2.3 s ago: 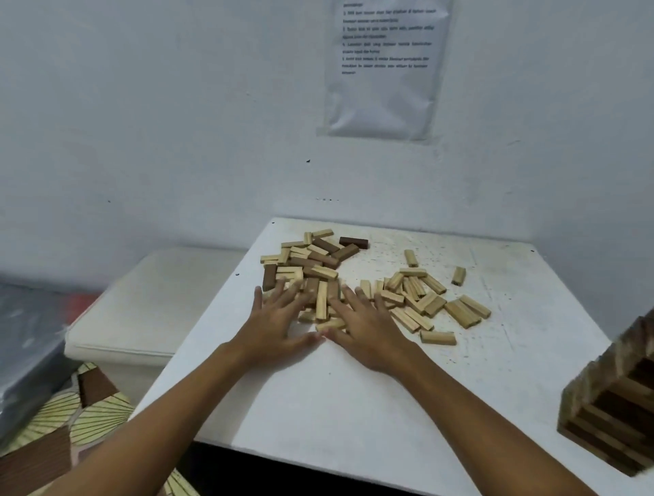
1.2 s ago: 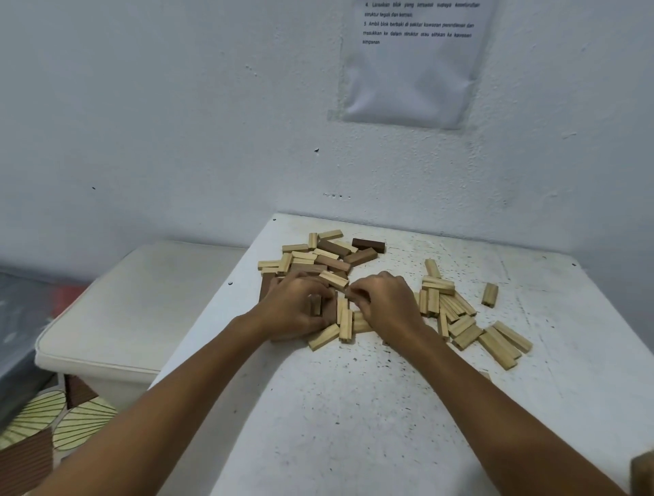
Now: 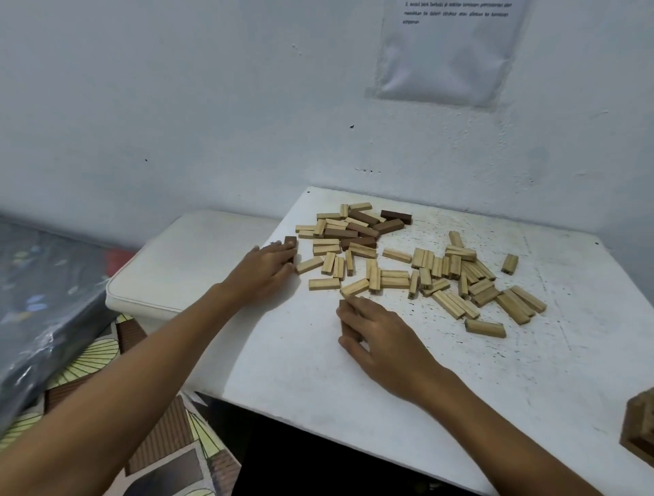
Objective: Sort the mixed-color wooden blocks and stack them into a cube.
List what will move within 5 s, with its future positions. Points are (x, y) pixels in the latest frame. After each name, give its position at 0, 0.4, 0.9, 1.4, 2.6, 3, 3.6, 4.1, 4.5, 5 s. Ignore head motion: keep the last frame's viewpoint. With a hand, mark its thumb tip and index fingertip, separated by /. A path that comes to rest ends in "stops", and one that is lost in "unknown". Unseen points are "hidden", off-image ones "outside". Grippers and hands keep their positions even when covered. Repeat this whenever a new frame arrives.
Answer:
brown wooden block: (290, 246) (283, 305) (341, 362) (345, 361) (352, 378) (349, 382) (370, 357) (370, 360) (372, 357) (371, 353)
medium brown wooden block: (348, 320) (353, 320) (360, 362) (365, 367) (370, 381) (368, 379) (371, 374) (372, 374) (371, 373) (370, 368)
medium brown wooden block: (378, 335) (380, 350) (384, 369) (386, 376) (389, 381) (386, 382) (372, 392) (376, 394) (372, 391) (371, 386)
left hand: (292, 259)/(290, 274) (280, 316)/(284, 320) (347, 388)/(350, 357) (368, 398)/(363, 324) (378, 415)/(372, 347) (386, 407)/(367, 362) (353, 397)/(383, 336) (328, 312)/(343, 295) (315, 318)/(338, 298) (362, 377)/(355, 324)
right hand: (341, 332)/(338, 304) (346, 333)/(344, 303) (359, 380)/(347, 339) (391, 402)/(375, 346) (385, 401)/(377, 356) (391, 388)/(381, 365) (387, 399)/(379, 388) (425, 315)/(402, 295) (421, 319)/(406, 295) (385, 373)/(383, 326)

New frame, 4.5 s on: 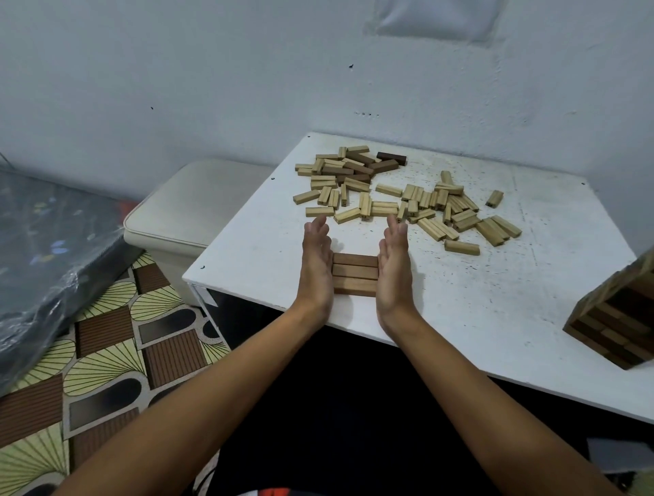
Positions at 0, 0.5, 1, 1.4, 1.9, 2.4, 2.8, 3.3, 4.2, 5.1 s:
brown wooden block: (356, 260) (356, 260) (357, 261) (356, 261) (375, 241) (555, 115) outside outside outside outside
medium brown wooden block: (355, 272) (355, 272) (356, 272) (356, 272) (373, 253) (549, 130) outside outside outside outside
medium brown wooden block: (355, 286) (355, 287) (355, 285) (356, 286) (370, 267) (541, 150) outside outside outside outside
left hand: (307, 224)/(328, 212) (346, 273)/(343, 236) (344, 290)/(343, 245) (341, 291)/(341, 247) (357, 274)/(361, 229) (531, 157)/(538, 72) outside outside outside outside
right hand: (398, 224)/(389, 212) (367, 275)/(368, 239) (367, 301)/(370, 236) (364, 300)/(371, 239) (380, 281)/(393, 219) (557, 169)/(610, 73) outside outside outside outside

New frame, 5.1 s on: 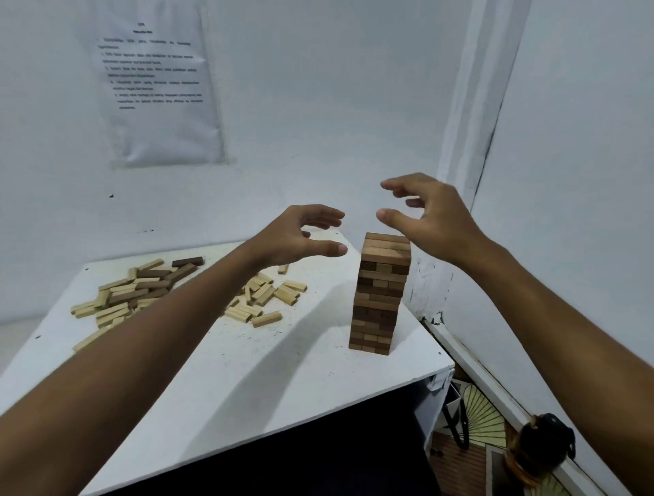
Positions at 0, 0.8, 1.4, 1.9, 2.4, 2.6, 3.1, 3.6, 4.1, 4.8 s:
brown wooden block: (153, 284) (153, 284) (153, 284) (158, 286) (154, 282) (141, 278) (149, 359) (171, 398) (178, 401) (177, 402)
light brown wooden block: (181, 273) (181, 273) (181, 273) (181, 277) (189, 276) (185, 273) (196, 350) (194, 393) stops
very dark brown wooden block: (188, 262) (188, 262) (188, 262) (183, 263) (190, 266) (193, 267) (205, 341) (213, 391) stops
left hand: (347, 246)/(345, 215) (140, 373)/(132, 340) (136, 296)/(141, 294) (145, 288)/(158, 280) (151, 284)/(158, 278) (146, 280)/(153, 271) (157, 360)/(157, 361) (174, 406)/(185, 386) (198, 420)/(187, 381) (198, 418)/(192, 370)
right hand: (377, 209)/(381, 181) (198, 335)/(202, 302) (192, 274)/(195, 262) (179, 279)/(176, 262) (189, 273)/(193, 262) (186, 272)/(192, 263) (194, 350)/(198, 336) (194, 410)/(192, 380) (223, 406)/(212, 385) (222, 404)/(204, 375)

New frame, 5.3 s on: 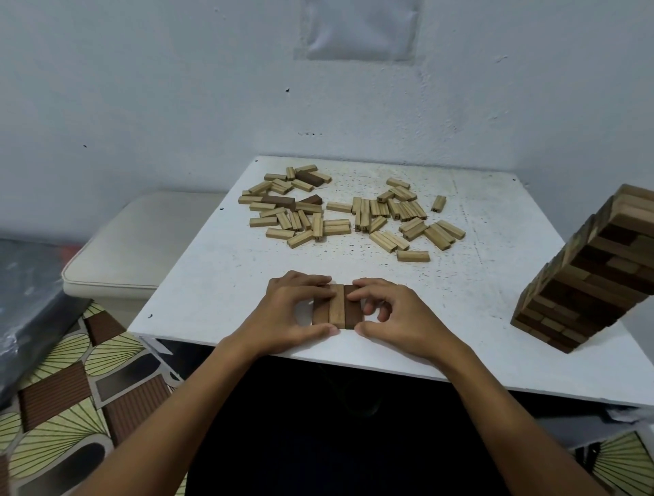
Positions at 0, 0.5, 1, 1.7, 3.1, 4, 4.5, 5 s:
brown wooden block: (321, 308) (321, 305) (324, 293) (330, 288) (337, 287) outside outside (368, 221)
light brown wooden block: (337, 306) (338, 305) (335, 302) (331, 300) (336, 299) outside outside (367, 233)
very dark brown wooden block: (354, 307) (353, 307) (347, 310) (338, 316) (335, 312) outside outside (363, 248)
left hand: (337, 327)/(338, 289) (345, 320)/(336, 286) (349, 325)/(340, 269) (290, 246)/(312, 238) (325, 324)/(324, 274) (631, 177)/(645, 103) (647, 184)/(642, 125) (346, 263)/(354, 210)
right hand: (358, 327)/(346, 299) (366, 305)/(351, 286) (358, 313)/(354, 303) (393, 244)/(372, 237) (343, 325)/(343, 265) outside outside (374, 262)/(378, 210)

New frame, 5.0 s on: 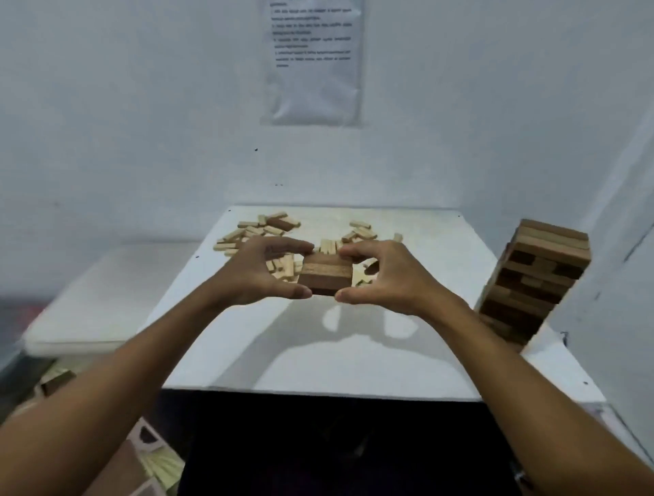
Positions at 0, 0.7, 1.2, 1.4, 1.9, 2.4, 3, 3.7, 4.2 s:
brown wooden block: (328, 260) (294, 335) (289, 341) (290, 341) (292, 347) (294, 347) (363, 213) (556, 215) (540, 223)
light brown wooden block: (327, 270) (297, 347) (308, 349) (308, 348) (308, 348) (308, 347) (381, 216) (585, 219) (566, 227)
very dark brown wooden block: (325, 283) (301, 360) (323, 347) (322, 346) (323, 345) (324, 345) (401, 216) (613, 222) (592, 230)
left hand: (310, 297)/(316, 251) (292, 379)/(287, 335) (303, 369)/(297, 332) (306, 372)/(297, 312) (308, 372)/(305, 306) (313, 371)/(310, 306) (382, 244)/(376, 167) (573, 239)/(583, 155) (557, 244)/(566, 175)
right hand: (336, 295)/(337, 250) (314, 363)/(302, 321) (327, 330)/(317, 301) (322, 367)/(314, 313) (320, 371)/(313, 303) (313, 371)/(306, 304) (380, 243)/(384, 175) (579, 241)/(591, 179) (558, 244)/(569, 189)

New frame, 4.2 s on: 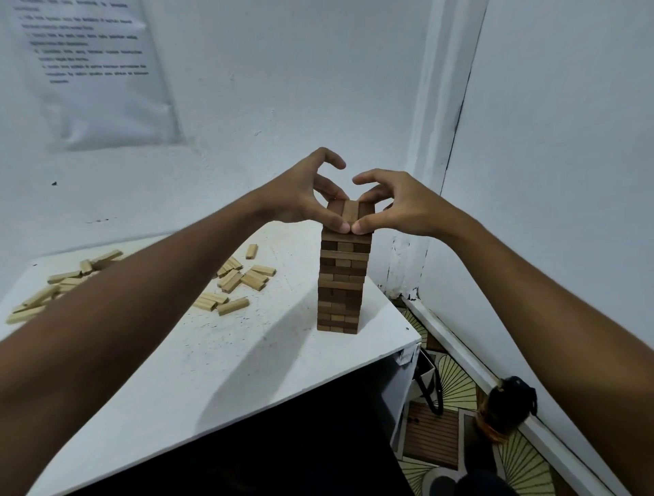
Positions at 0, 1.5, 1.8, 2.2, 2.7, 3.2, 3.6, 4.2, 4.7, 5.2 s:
dark brown wooden block: (69, 303) (69, 303) (69, 303) (69, 303) (69, 303) (73, 289) (82, 292) (81, 293) (82, 286) (104, 308)
reddish brown wooden block: (112, 290) (112, 290) (112, 290) (112, 290) (112, 290) (127, 280) hidden hidden hidden (158, 332)
dark brown wooden block: (112, 265) (112, 265) (112, 265) (112, 265) (112, 265) (112, 265) (105, 261) (99, 264) (115, 275) (158, 321)
left hand: (348, 228)/(345, 170) (334, 214)/(338, 199) (277, 222)/(281, 204) (125, 343)/(120, 316) (57, 326)/(68, 307) (65, 289)/(92, 282) (77, 297)/(90, 279) (70, 297)/(90, 283) (79, 284)/(81, 281) (102, 319)/(106, 307)
right hand: (350, 227)/(351, 181) (361, 218)/(356, 199) (308, 194)/(304, 168) (180, 294)/(173, 277) (120, 285)/(102, 285) (127, 278)/(120, 271) (104, 263)/(105, 253) (102, 260)/(101, 253) (111, 278)/(114, 262) (154, 326)/(151, 306)

